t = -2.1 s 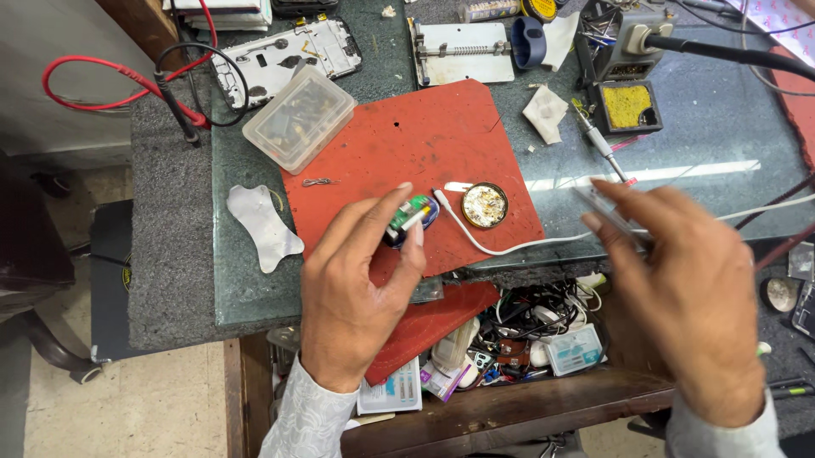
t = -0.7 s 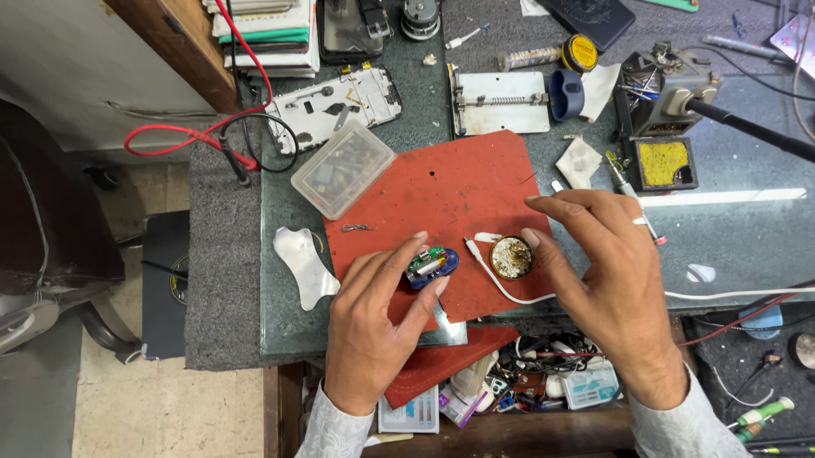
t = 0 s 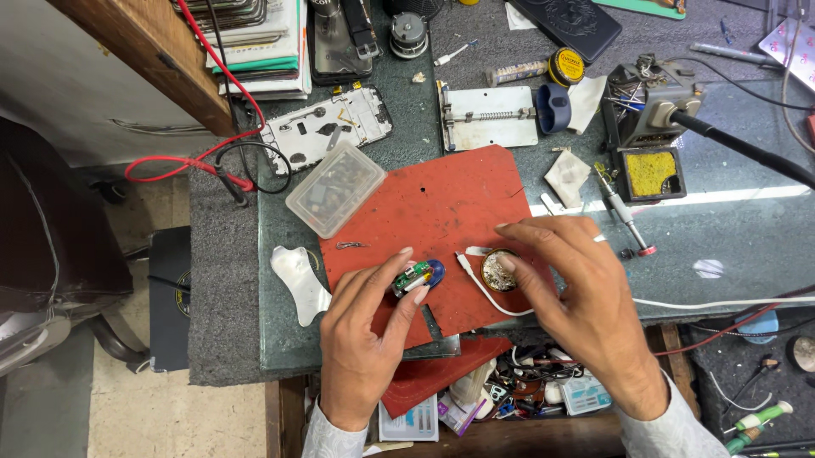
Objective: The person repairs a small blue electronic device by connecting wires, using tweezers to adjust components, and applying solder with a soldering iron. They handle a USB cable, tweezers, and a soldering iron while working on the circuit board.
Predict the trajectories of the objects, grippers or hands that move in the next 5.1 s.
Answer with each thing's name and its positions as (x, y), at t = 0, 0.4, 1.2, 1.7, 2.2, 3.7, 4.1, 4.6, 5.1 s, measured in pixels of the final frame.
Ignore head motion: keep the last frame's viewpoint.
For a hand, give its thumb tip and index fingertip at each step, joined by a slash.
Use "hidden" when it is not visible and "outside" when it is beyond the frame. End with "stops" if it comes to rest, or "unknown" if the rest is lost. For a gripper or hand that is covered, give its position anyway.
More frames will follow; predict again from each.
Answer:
round open tin of flux: (500, 271) (500, 271) (500, 271) (500, 271) (498, 267) (410, 242) stops
folded white tissue: (567, 177) (567, 177) (567, 177) (567, 177) (567, 177) (567, 177) (567, 177) (566, 176) (417, 307)
left hand: (421, 289)/(406, 250) (422, 288)/(402, 247) (427, 286)/(410, 251) (418, 288)/(403, 254) (412, 288)/(401, 257) (416, 291)/(400, 254) (408, 286)/(399, 253) stops
right hand: (508, 266)/(506, 232) (530, 243)/(532, 217) (594, 267)/(592, 253) (539, 298)/(530, 249) (519, 292)/(504, 245) (516, 257)/(507, 236) (560, 220)/(565, 208) (574, 191)/(584, 185) (437, 312)/(427, 299)

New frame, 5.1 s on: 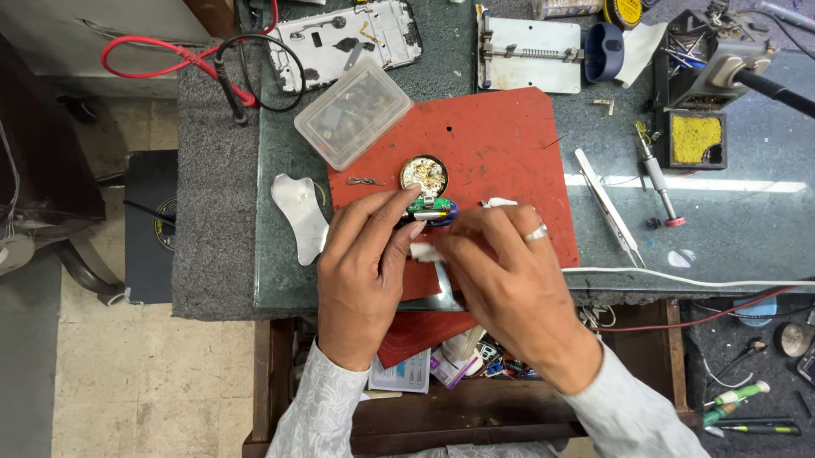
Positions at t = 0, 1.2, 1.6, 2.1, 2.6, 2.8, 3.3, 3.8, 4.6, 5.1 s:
small blue device with green circuit board: (430, 211) (433, 216) (451, 225) stops
folded white tissue: (427, 252) (447, 248) stops
left hand: (418, 224)/(412, 185) (432, 234)/(409, 184) (416, 224)/(402, 181) unknown
right hand: (451, 258)/(444, 243) (480, 287)/(484, 244) (491, 286)/(498, 245) (592, 327)/(618, 357) (754, 360)/(802, 358) (727, 359)/(782, 355) (700, 349)/(717, 334) (672, 359)/(681, 352) (642, 362)/(650, 350) (650, 366)/(656, 354)

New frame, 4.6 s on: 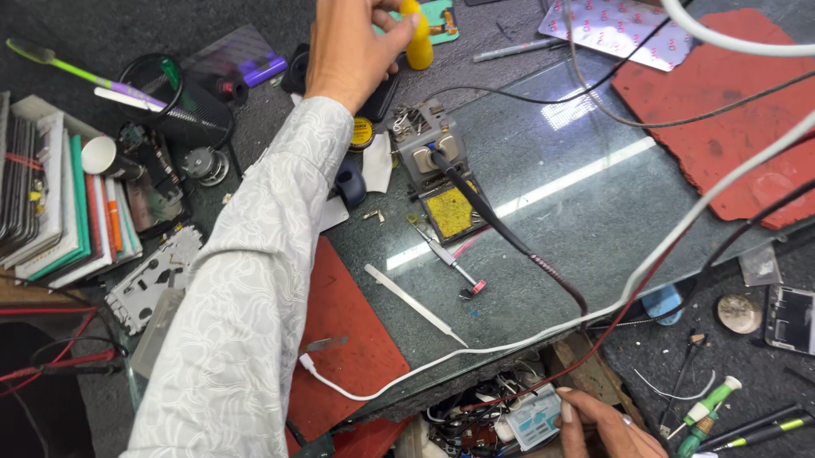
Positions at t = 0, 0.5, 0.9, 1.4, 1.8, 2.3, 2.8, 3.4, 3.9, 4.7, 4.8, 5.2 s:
small yellow bottle: (415, 36) (434, 41) (434, 41) (434, 41) hidden hidden hidden hidden hidden hidden hidden hidden
small black spool of thin wire: (230, 90) (241, 184) (251, 266) (264, 378) outside outside outside outside outside outside outside outside
left hand: (412, 24)/(399, 12) (244, 58)/(249, 48) unknown
right hand: (568, 406)/(572, 390) (577, 408)/(580, 393) (579, 404)/(582, 389) (561, 392)/(559, 375) outside/(448, 445) outside outside outside outside outside outside outside

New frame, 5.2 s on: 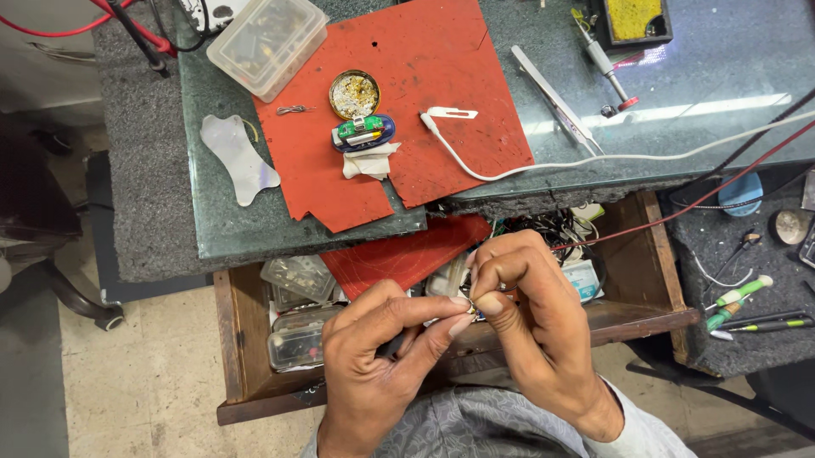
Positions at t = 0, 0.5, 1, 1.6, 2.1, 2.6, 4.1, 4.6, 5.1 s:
small black spool of thin wire: (388, 347) (390, 342) (352, 300) (305, 249) (275, 109) (270, 117) (263, 123) (271, 125) (272, 126)
white USB cable: (643, 158) (643, 158) (643, 158) (643, 158) (643, 158) (643, 158) (677, 136) (667, 156) (605, 181)
black soldering iron: outside outside outside outside outside outside outside outside (593, 29)
left hand: (463, 322)/(456, 294) (462, 315)/(451, 289) (452, 316)/(442, 303) (369, 216)/(361, 209) (327, 74)/(316, 74) (317, 84)/(308, 76) (309, 91)/(301, 88) (309, 94)/(302, 83) (312, 98)/(307, 93)
right hand: (477, 293)/(485, 293) (474, 289)/(484, 284) (488, 287)/(493, 278) (648, 120)/(678, 95) outside outside outside outside (731, 84)/(730, 64)

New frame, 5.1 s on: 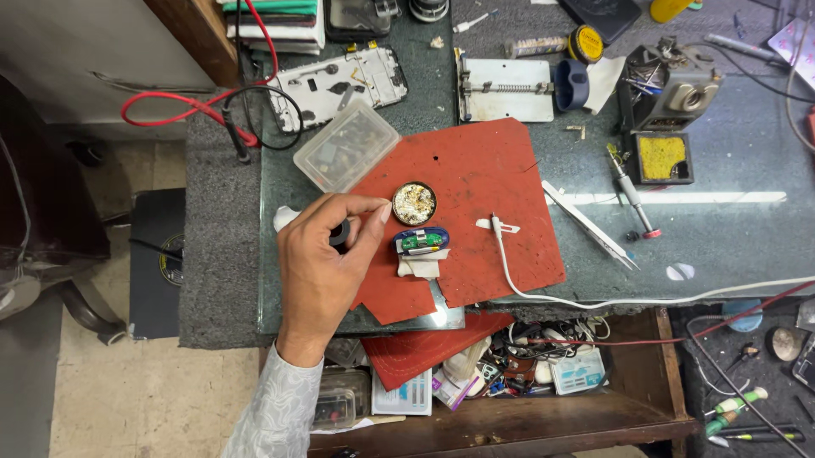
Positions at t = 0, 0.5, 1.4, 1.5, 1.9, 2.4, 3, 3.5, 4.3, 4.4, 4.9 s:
small black spool of thin wire: (340, 234) (361, 235) hidden hidden hidden (373, 235) stops
black soldering iron: (656, 201) (517, 260) (495, 239) stops
left hand: (381, 212)/(376, 205) (393, 207)/(388, 193) (402, 213)/(398, 192) stops
right hand: (782, 283)/(781, 261) (500, 239)/(495, 219) (458, 230)/(467, 214) (460, 231)/(468, 215) (457, 228)/(465, 212) (468, 219)/(480, 223) stops

